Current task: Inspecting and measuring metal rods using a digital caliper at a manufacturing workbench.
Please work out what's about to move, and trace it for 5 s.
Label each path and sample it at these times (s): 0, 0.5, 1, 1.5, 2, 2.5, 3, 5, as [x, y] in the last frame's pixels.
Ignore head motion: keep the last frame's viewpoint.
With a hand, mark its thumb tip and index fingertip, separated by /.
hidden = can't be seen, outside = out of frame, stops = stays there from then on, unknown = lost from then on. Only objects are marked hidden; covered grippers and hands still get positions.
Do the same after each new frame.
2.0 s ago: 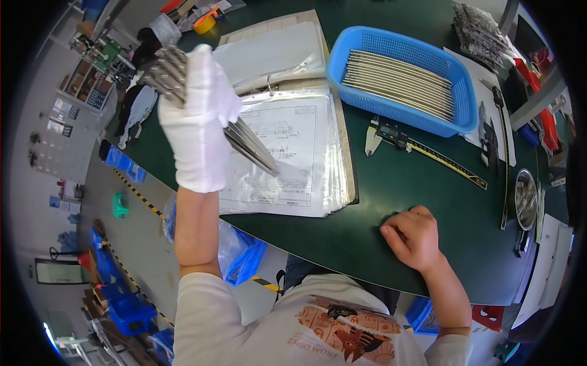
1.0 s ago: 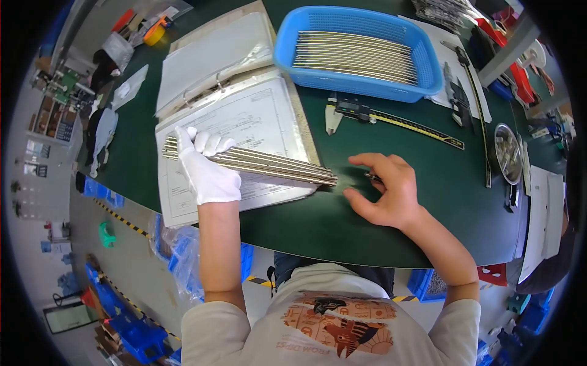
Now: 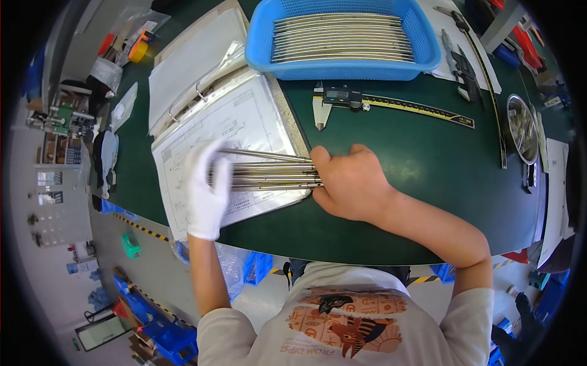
bundle of steel rods: [266, 173] [257, 175] [274, 181] [275, 186] [131, 163] [149, 174] [280, 174] [301, 165]
small dark thread plug gauge: hidden hidden hidden [381, 171] [380, 181] [397, 179] [388, 168] [399, 172]
left hand: [227, 164]/[221, 142] [302, 182]/[294, 163] [316, 181]/[322, 169] [316, 183]/[318, 175] [67, 133]/[100, 151] [123, 131]/[141, 147] [328, 168]/[311, 167] [351, 171]/[343, 170]
right hand: [323, 184]/[330, 170] [331, 183]/[337, 163] [336, 117]/[326, 122] [375, 177]/[373, 166] [375, 186]/[372, 180] [394, 184]/[390, 175] [388, 176]/[388, 161] [403, 176]/[405, 171]

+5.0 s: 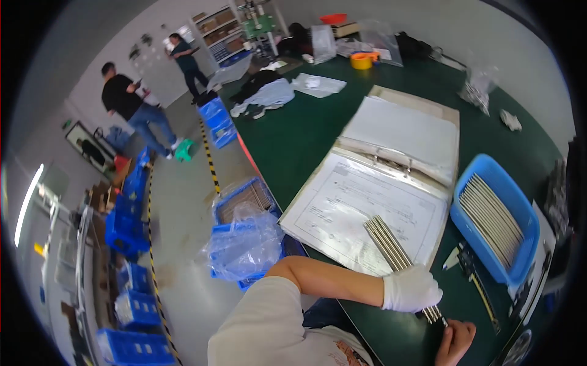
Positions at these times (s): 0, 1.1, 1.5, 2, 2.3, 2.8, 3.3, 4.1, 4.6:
bundle of steel rods: [405, 269] [401, 271] [399, 275] [399, 274] [400, 274] [400, 274] [397, 275] [394, 281] [394, 281]
small dark thread plug gauge: [446, 324] [433, 323] [437, 324] [435, 323] [433, 323] [431, 321] [433, 323] [434, 335] [427, 337]
left hand: [425, 300]/[422, 296] [421, 297]/[411, 287] [414, 296]/[416, 287] [414, 295]/[415, 286] [415, 297]/[415, 287] [417, 298]/[411, 287] [412, 300]/[412, 290] [411, 308]/[410, 298] [417, 305]/[410, 300]
right hand: [446, 327]/[449, 326] [433, 329]/[441, 331] [437, 328]/[444, 332] [432, 328]/[443, 330] [428, 329]/[440, 330] [429, 325]/[438, 331] [430, 328]/[440, 329] [428, 332]/[438, 332] [421, 338]/[435, 335]

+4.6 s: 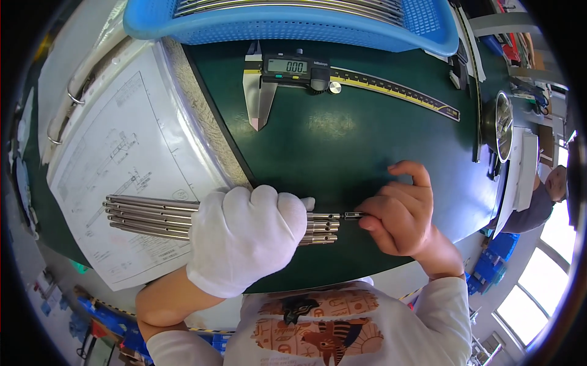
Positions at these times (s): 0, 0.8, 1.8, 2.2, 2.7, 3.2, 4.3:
small dark thread plug gauge: [356, 216] [355, 219] [353, 213] [353, 213] [357, 214] [349, 209] [336, 203]
left hand: [293, 198]/[271, 218] [301, 196]/[273, 223] [296, 195]/[271, 219] [300, 195]/[275, 215] [295, 194]/[266, 215] [288, 188]/[265, 202] [283, 187]/[262, 198]
right hand: [350, 222]/[364, 205] [348, 225]/[353, 216] [344, 219]/[355, 208] [346, 223]/[353, 208] [348, 219]/[357, 205] [336, 221]/[351, 195] [330, 210]/[342, 199]

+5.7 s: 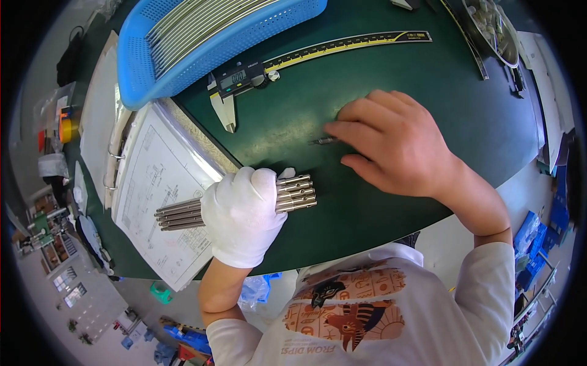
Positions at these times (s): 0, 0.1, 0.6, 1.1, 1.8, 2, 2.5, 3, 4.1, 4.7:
small dark thread plug gauge: [330, 140] [338, 141] [340, 178] [337, 177] [336, 179] [339, 178] [344, 177] [344, 177] [347, 178] [349, 176]
right hand: [355, 154]/[342, 133] [363, 150]/[352, 133] [352, 175]/[359, 167] [351, 178]/[353, 165] [342, 187]/[354, 171] [340, 190]/[354, 168] [351, 183]/[363, 165] [353, 189]/[367, 166] [349, 189]/[365, 166] [351, 181]/[368, 166]

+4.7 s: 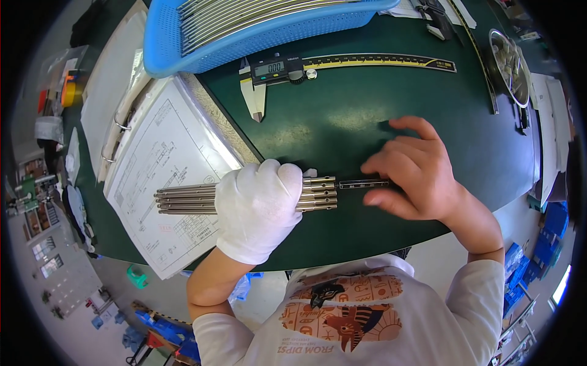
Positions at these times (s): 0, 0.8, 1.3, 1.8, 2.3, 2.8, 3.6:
bundle of steel rods: [246, 198] [246, 198] [247, 198] [247, 198] [247, 198] [246, 199] [250, 182]
small dark thread plug gauge: [364, 184] [362, 185] [364, 185] [358, 185] [361, 187] [360, 187] [370, 165]
left hand: [306, 173]/[284, 185] [304, 177]/[286, 186] [303, 178]/[286, 187] [306, 177]/[286, 187] [307, 174]/[284, 186] [303, 176]/[282, 185] [314, 175]/[306, 170]
right hand: [365, 189]/[384, 177] [364, 190]/[382, 180] [360, 188]/[381, 177] [361, 192]/[377, 177] [348, 195]/[358, 169] [346, 198]/[353, 179] [360, 173]/[365, 160]

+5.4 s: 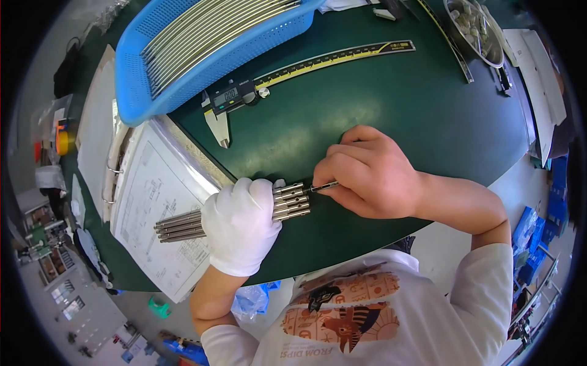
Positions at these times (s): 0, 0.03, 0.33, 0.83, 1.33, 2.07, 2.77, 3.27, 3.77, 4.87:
bundle of steel rods: [233, 216] [233, 216] [233, 216] [234, 217] [234, 217] [233, 216] [235, 220] [236, 223] [236, 201] [245, 158]
small dark thread plug gauge: [328, 185] [328, 185] [328, 186] [332, 187] [330, 194] [335, 190] [335, 190] [340, 198] [347, 172] [353, 131]
right hand: [323, 194]/[324, 179] [322, 195]/[324, 179] [324, 193]/[323, 179] [328, 193]/[327, 181] [328, 200]/[327, 189] [343, 195]/[350, 178] [354, 194]/[364, 178] [353, 201]/[362, 185] [354, 177]/[368, 162] [363, 130]/[368, 126]

